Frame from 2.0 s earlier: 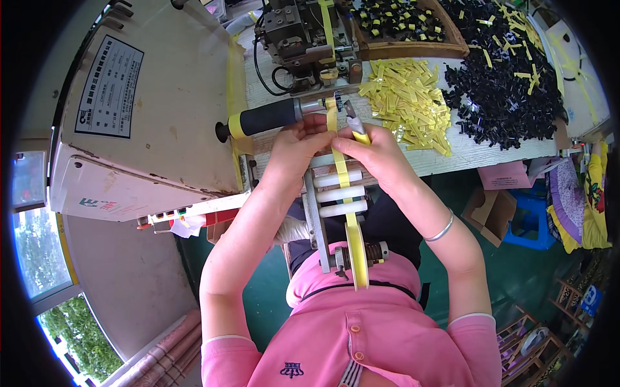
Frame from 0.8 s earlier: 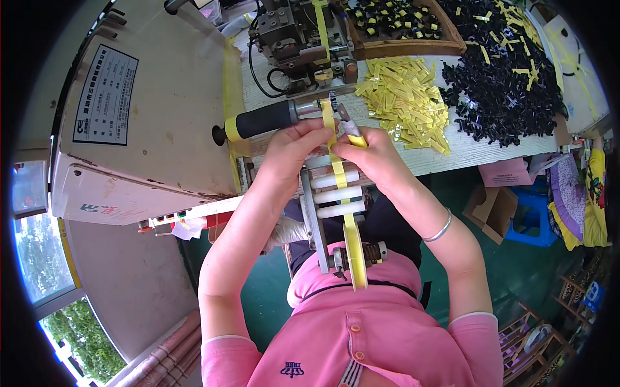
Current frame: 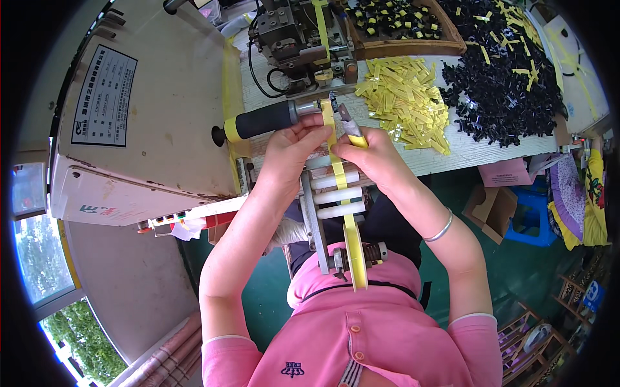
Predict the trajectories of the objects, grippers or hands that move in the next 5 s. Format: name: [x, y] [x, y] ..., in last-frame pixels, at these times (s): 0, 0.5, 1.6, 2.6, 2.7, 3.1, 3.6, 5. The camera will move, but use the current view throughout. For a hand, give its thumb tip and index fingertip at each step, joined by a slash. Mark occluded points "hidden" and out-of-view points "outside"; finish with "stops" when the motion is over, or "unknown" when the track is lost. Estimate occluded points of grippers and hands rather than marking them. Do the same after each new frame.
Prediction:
yellow-handled utility knife: [354, 134] [381, 118] [364, 111] [357, 109] [357, 109] [361, 109] [362, 112] [367, 132]
left hand: [327, 130]/[328, 122] [329, 134]/[328, 126] [330, 137]/[329, 131] [330, 137]/[329, 133] [331, 136]/[330, 133] [332, 136]/[331, 133] [331, 135]/[330, 133] [322, 91]/[313, 96]
right hand: [333, 149]/[334, 150] [351, 127]/[348, 126] [337, 122]/[336, 124] [335, 118]/[337, 124] [335, 118]/[339, 124] [339, 113]/[342, 126] [331, 128]/[334, 128] [342, 140]/[346, 146]

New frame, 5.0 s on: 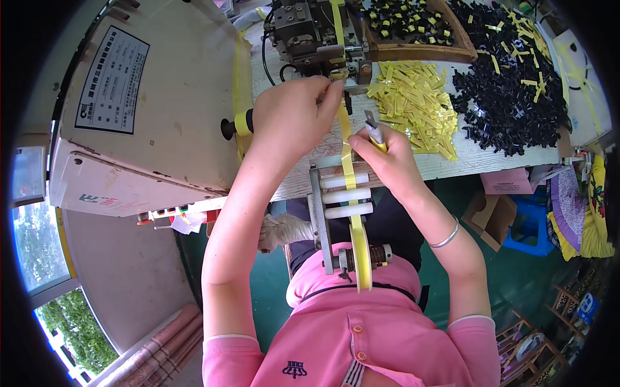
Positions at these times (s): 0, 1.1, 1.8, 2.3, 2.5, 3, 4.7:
yellow-handled utility knife: [376, 135] [385, 132] [376, 119] [385, 109] [385, 106] [383, 107] [375, 151]
left hand: [334, 92]/[325, 96] [339, 103]/[337, 95] [336, 101]/[330, 95] [336, 105]/[333, 98] [339, 105]/[333, 103] [338, 107]/[329, 110] [339, 110]/[337, 104]
right hand: [350, 142]/[354, 147] [359, 131]/[362, 140] [350, 123]/[350, 124] [361, 111]/[360, 111] [363, 106]/[364, 107] [361, 110]/[365, 111] [367, 126]/[362, 148]

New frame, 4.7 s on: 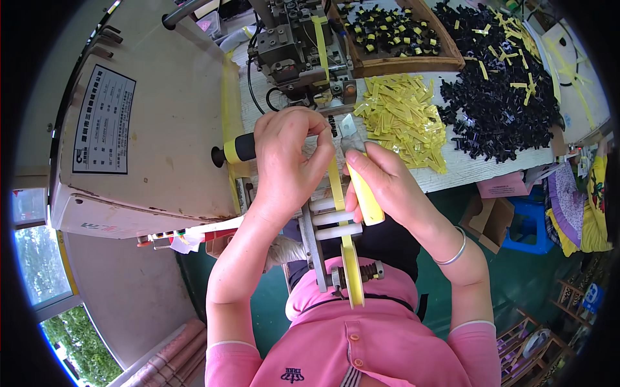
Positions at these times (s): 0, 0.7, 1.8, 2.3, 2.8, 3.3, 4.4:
yellow-handled utility knife: [359, 174] [348, 179] [390, 140] [346, 144] [383, 139] [409, 147] [447, 109]
yellow tape strip: [335, 181] [330, 186] [332, 187] [332, 184] [333, 195] stops
left hand: [323, 136]/[319, 132] [319, 134]/[315, 134] [311, 145]/[311, 126] [323, 152]/[319, 122] [323, 132]/[319, 119] [322, 133]/[317, 119] outside
right hand: [349, 151]/[347, 171] [338, 158]/[334, 177] [381, 140]/[375, 146] [362, 154]/[363, 141] [392, 149]/[399, 142] [392, 149]/[398, 142] [440, 111]/[443, 104]

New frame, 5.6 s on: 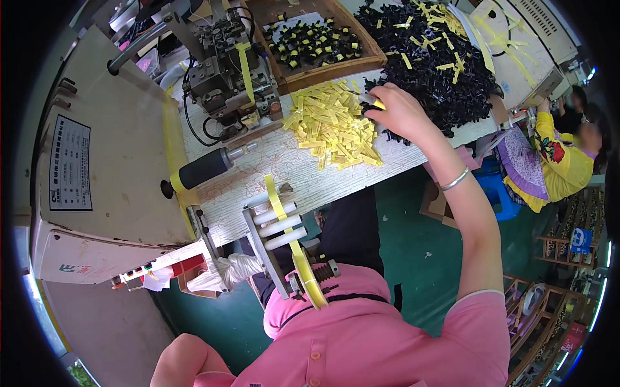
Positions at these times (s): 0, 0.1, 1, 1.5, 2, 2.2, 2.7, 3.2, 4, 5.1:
yellow-handled utility knife: [375, 102] [367, 98] [380, 78] [366, 99] [389, 76] [369, 90] [274, 143] [288, 128] [288, 129] [288, 68]
right hand: [368, 111]/[371, 96] [368, 110]/[371, 96] [371, 82]/[379, 83] [365, 106]/[366, 97] [371, 85]/[376, 82] [343, 97]/[346, 94] [262, 155]/[265, 136] [272, 140]/[266, 127] [258, 139]/[265, 143] [263, 79]/[267, 81]

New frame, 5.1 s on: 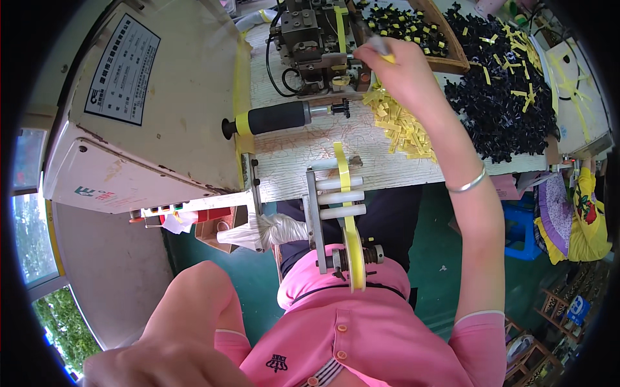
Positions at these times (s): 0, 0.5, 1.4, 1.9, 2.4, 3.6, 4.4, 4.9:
yellow-handled utility knife: [384, 50] [380, 28] [386, 33] [378, 105] [378, 116] [385, 102] [374, 115] [381, 109]
right hand: [358, 53]/[359, 57] [349, 15]/[343, 16] [356, 39]/[353, 45] [354, 97]/[351, 100] [353, 116]/[352, 122] [362, 100]/[363, 100] [357, 113]/[363, 105] [367, 118]/[369, 114]

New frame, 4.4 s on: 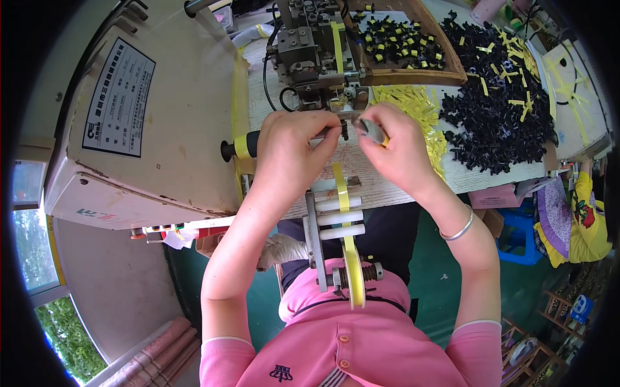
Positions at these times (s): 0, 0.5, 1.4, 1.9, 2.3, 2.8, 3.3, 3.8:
yellow-handled utility knife: [374, 133] [381, 126] [369, 154] [416, 152] [407, 163] [373, 173] [377, 150] [355, 130]
yellow tape strip: [342, 190] [342, 190] [342, 190] [342, 190] [341, 190] [346, 189] [349, 180] [342, 175]
left hand: [333, 133]/[330, 127] [334, 125]/[328, 122] [333, 121]/[324, 124] [313, 179]/[304, 184] [337, 170]/[336, 174] [331, 162]/[327, 153] [333, 119]/[329, 115] [329, 153]/[330, 148]
right hand: [357, 131]/[363, 124] [367, 136]/[369, 132] [355, 134]/[353, 152] [390, 145]/[389, 157] [377, 159]/[375, 169] [351, 165]/[354, 158] [359, 149]/[363, 147] [345, 134]/[344, 126]

